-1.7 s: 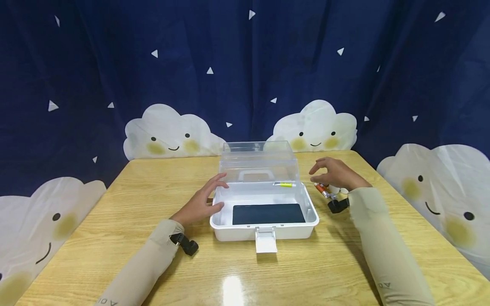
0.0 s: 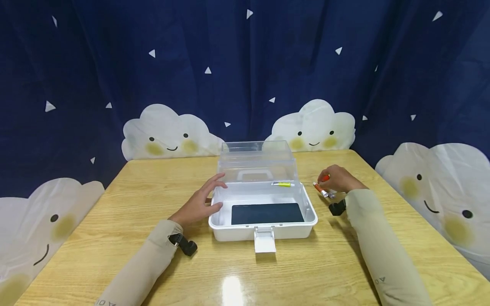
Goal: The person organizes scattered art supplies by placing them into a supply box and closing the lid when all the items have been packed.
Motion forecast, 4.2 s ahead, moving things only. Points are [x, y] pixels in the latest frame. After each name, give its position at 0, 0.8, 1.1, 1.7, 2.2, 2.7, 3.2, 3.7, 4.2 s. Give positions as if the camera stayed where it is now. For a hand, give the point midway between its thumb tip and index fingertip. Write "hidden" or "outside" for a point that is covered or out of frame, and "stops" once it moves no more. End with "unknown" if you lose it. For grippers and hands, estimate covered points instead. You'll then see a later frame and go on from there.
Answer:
red-orange paint tube: [321, 189] [321, 189] [321, 189] [318, 187] [316, 189] [316, 188] [316, 180] [314, 173] [310, 168]
right hand: [321, 184] [321, 188] [322, 189] [320, 191] [320, 190] [321, 190] [322, 183] [319, 176] [315, 170]

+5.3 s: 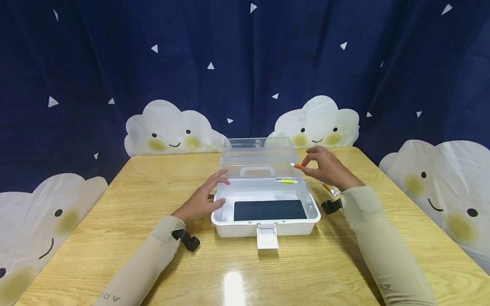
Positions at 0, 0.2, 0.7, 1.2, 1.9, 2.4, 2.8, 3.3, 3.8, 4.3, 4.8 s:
red-orange paint tube: [299, 167] [296, 169] [293, 173] [291, 175] [289, 179] [287, 179] stops
right hand: [305, 170] [302, 172] [298, 175] [297, 176] [294, 179] [293, 179] [293, 180] [292, 180] [294, 179] [297, 178] [303, 173]

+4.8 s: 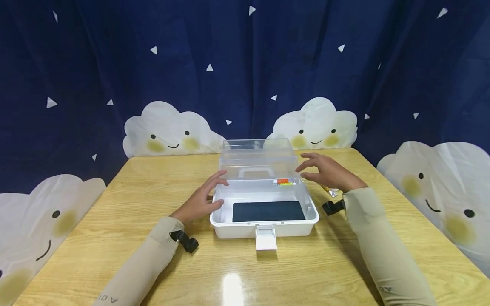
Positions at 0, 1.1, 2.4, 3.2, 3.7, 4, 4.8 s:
right hand: [302, 174] [317, 169] [327, 173] [330, 176] [331, 180] stops

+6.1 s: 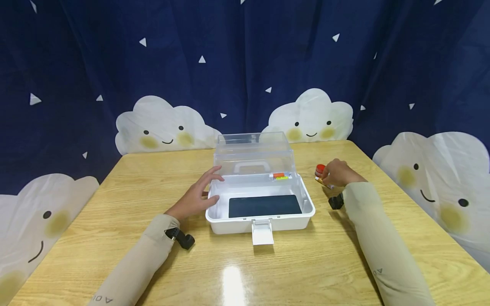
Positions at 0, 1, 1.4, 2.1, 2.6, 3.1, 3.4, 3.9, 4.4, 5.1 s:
ochre paint tube: [322, 182] [323, 184] [322, 184] [322, 183] [322, 181] [316, 171] [313, 166] [306, 163] [298, 164] [288, 171]
right hand: [325, 181] [327, 183] [327, 183] [326, 183] [326, 181] [319, 172] [315, 168] [309, 165] [301, 166] [291, 172]

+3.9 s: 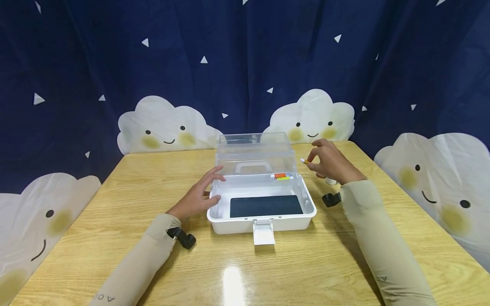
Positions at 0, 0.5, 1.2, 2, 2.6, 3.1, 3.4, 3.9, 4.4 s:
ochre paint tube: [308, 163] [299, 165] [289, 171] [287, 175] [285, 176] stops
right hand: [310, 165] [302, 166] [292, 172] [290, 175] stops

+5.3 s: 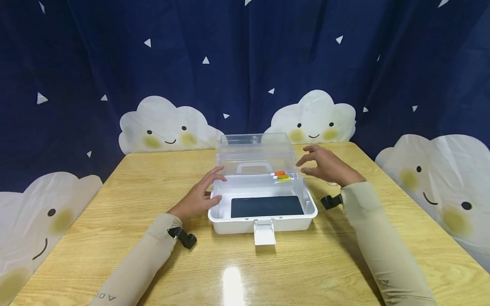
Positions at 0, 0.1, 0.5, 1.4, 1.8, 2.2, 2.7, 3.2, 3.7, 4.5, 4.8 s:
right hand: [302, 169] [304, 167] [313, 163] [320, 163] [322, 163] [323, 164] [323, 170] stops

